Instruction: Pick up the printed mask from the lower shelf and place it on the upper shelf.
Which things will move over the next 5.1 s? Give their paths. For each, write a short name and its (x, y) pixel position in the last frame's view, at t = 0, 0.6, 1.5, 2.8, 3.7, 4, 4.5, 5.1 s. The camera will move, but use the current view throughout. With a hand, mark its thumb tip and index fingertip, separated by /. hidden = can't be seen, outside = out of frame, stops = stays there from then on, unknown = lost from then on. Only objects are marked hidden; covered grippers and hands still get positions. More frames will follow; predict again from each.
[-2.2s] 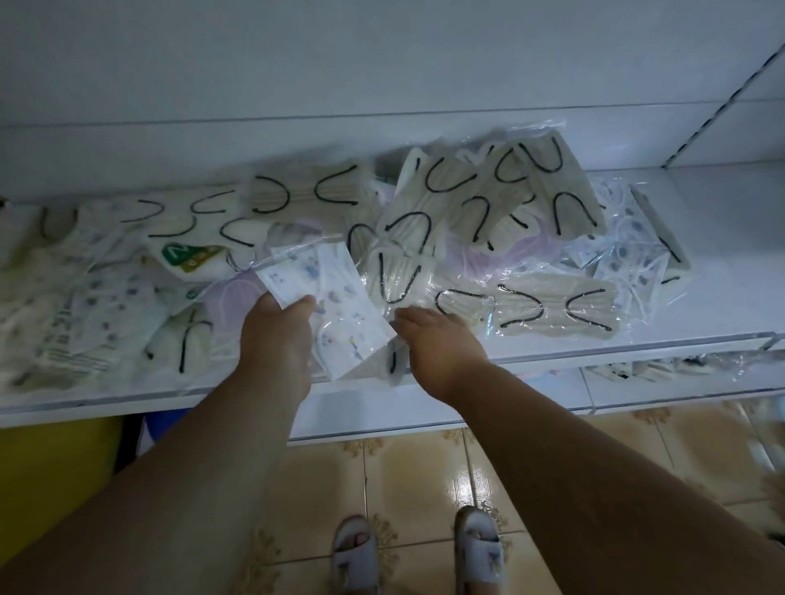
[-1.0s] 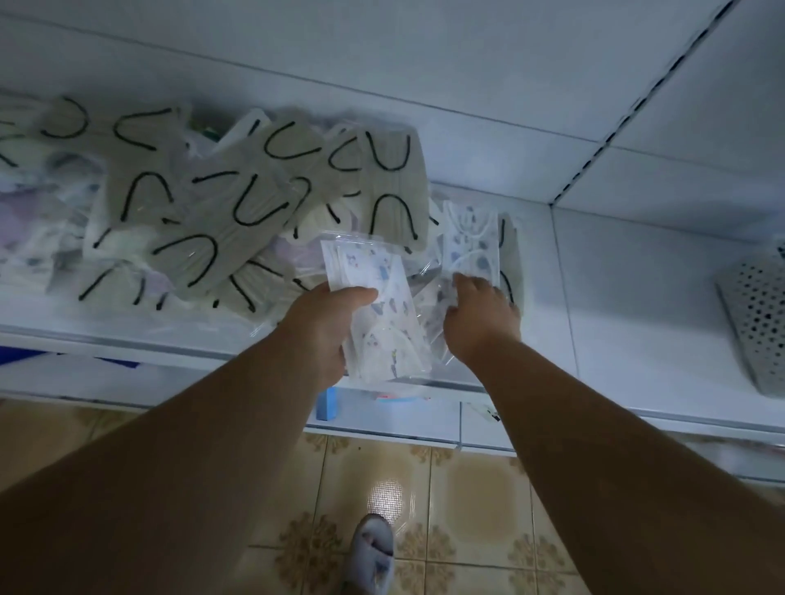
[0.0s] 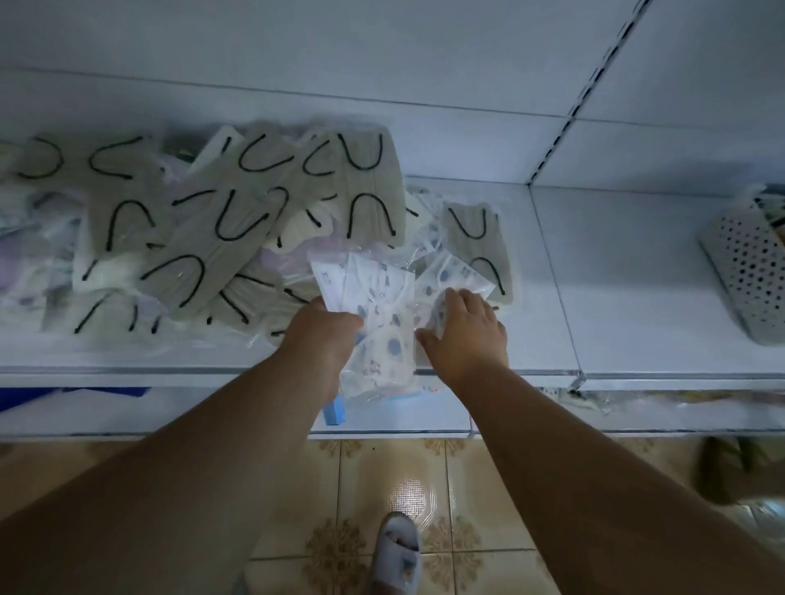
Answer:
bunch of printed masks: (372, 321) (374, 324) (398, 290) (369, 260) outside hidden hidden hidden
left hand: (361, 315)/(360, 307) (365, 309)/(362, 303) (396, 271)/(398, 271) (357, 250)/(354, 241) (15, 506)/(41, 466) unknown
right hand: (422, 324)/(447, 291) (449, 309)/(473, 296) (492, 271)/(512, 234) (483, 193)/(473, 168) (62, 524)/(85, 501) outside unknown

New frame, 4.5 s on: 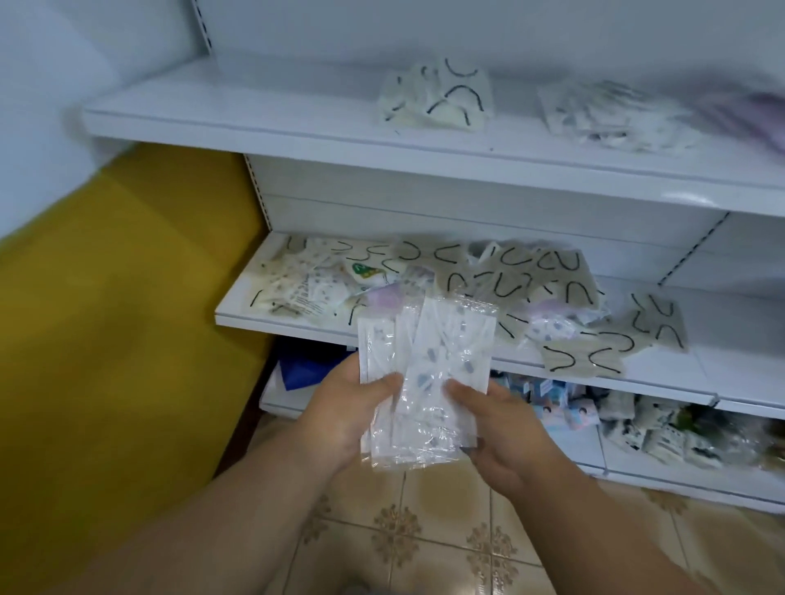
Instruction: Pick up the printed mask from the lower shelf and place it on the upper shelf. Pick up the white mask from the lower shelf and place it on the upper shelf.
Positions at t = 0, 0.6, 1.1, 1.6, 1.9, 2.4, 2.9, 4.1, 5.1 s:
bunch of printed masks: (423, 378) (470, 307) (717, 248) (665, 51) (627, 80) (681, 70) (728, 86) hidden hidden
bunch of white masks with black loops: (583, 358) hidden hidden hidden hidden hidden hidden (592, 341) (654, 354)
left hand: (404, 380)/(404, 360) (424, 315)/(427, 290) (616, 251)/(630, 219) (620, 56)/(596, 44) (597, 87)/(573, 62) (655, 81)/(652, 55) (607, 328)/(608, 303) (598, 365)/(594, 366) (635, 342)/(631, 353)
right hand: (442, 388)/(438, 378) (512, 320)/(505, 300) (759, 255)/(747, 248) (718, 67)/(709, 71) (680, 79)/(685, 68) (697, 67)/(709, 51) (703, 266)/(706, 267) (596, 351)/(598, 350) (678, 365)/(655, 370)

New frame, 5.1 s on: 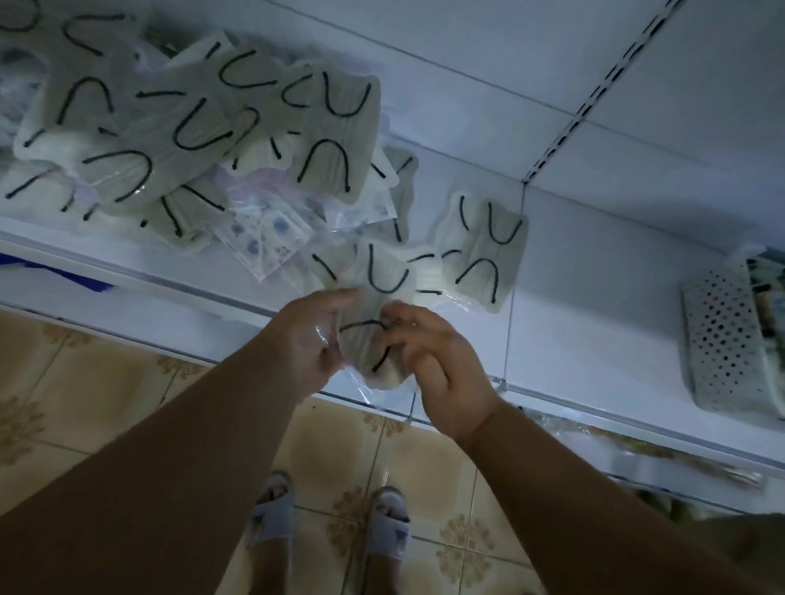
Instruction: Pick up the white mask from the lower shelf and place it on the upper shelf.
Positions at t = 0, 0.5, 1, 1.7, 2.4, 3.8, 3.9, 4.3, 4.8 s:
bunch of white masks with black loops: (372, 313) (384, 317) (283, 298) (110, 208) outside outside (14, 144) (34, 148) (62, 152)
left hand: (361, 282)/(380, 297) (372, 316)/(375, 312) (272, 301)/(280, 283) (102, 182)/(152, 206) outside outside/(11, 128) (8, 143)/(3, 143) (10, 143)/(14, 155) (43, 149)/(32, 155)
right hand: (404, 344)/(379, 341) (477, 281)/(470, 281) (326, 236)/(320, 227) (113, 252)/(121, 256) (104, 195)/(157, 154) outside/(15, 133) (78, 123)/(93, 118) (126, 122)/(135, 98) (192, 161)/(207, 140)

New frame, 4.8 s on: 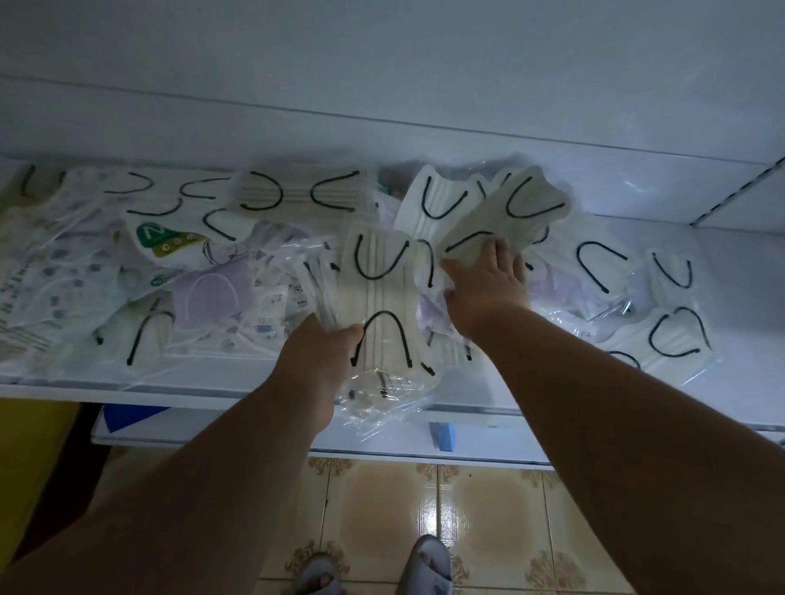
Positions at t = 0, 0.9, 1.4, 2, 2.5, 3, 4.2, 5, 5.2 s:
bunch of white masks with black loops: (374, 313) (308, 319) (250, 306) (229, 293) (225, 294) (212, 320) hidden hidden hidden
left hand: (357, 314)/(350, 322) (277, 304)/(314, 313) (232, 310)/(217, 306) (196, 252)/(229, 277) (196, 304)/(178, 307) (182, 334)/(177, 311) unknown
right hand: (449, 286)/(446, 262) (347, 338)/(342, 355) (345, 275)/(362, 250) (244, 298)/(256, 307) (287, 219)/(289, 191) (208, 328)/(238, 287) unknown

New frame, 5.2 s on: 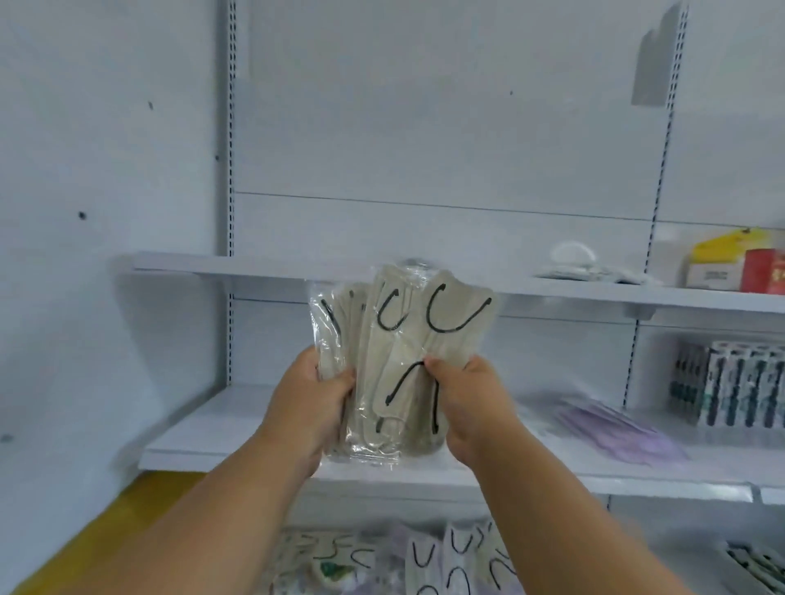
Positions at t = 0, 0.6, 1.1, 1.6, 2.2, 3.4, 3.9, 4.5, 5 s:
bunch of white masks with black loops: (399, 362) (413, 217) (422, 231) (423, 263) (426, 253) hidden hidden hidden hidden
bunch of white masks with black loops: hidden hidden hidden hidden hidden (338, 545) (338, 545) (317, 541) (295, 583)
left hand: (362, 367)/(356, 352) (394, 221)/(387, 216) (405, 230)/(406, 232) (412, 256)/(394, 236) (409, 239)/(408, 233) outside (283, 584)/(288, 572) (309, 563)/(309, 570) (279, 585)/(278, 590)
right hand: (426, 357)/(427, 354) (438, 218)/(436, 216) (447, 233)/(447, 232) (443, 258)/(449, 249) (449, 228)/(447, 223) (298, 574)/(302, 567) (319, 570)/(326, 563) (327, 564)/(327, 561) (326, 558)/(327, 550)

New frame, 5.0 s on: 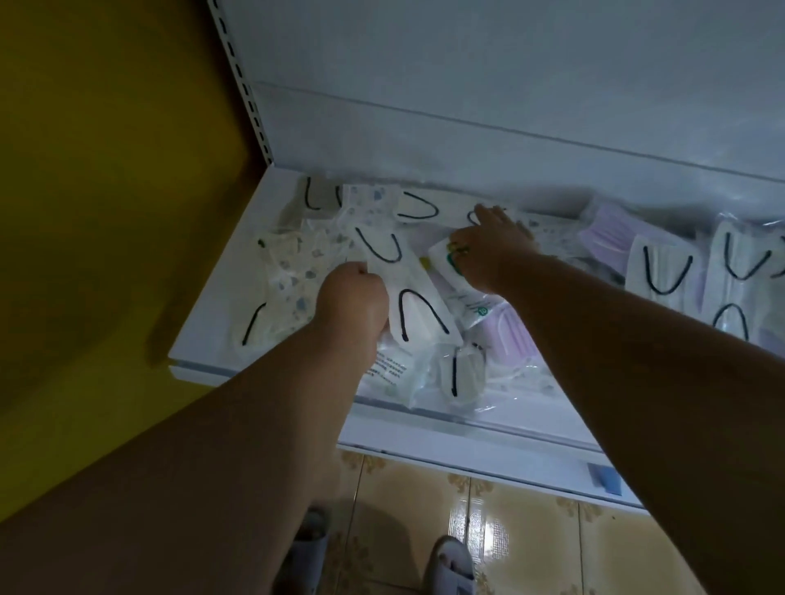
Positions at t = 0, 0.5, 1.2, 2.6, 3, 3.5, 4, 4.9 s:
bunch of white masks with black loops: (402, 288) (424, 270) (572, 360) (744, 371) outside (760, 382) outside (751, 382)
left hand: (372, 289)/(369, 288) (435, 262)/(440, 272) (570, 358)/(546, 319) (731, 383)/(717, 358) (773, 381)/(736, 363) (738, 395)/(707, 390) (768, 397)/(730, 378) (741, 383)/(708, 368)
right hand: (458, 251)/(454, 234) (462, 310)/(442, 294) (638, 360)/(628, 327) outside outside outside outside outside

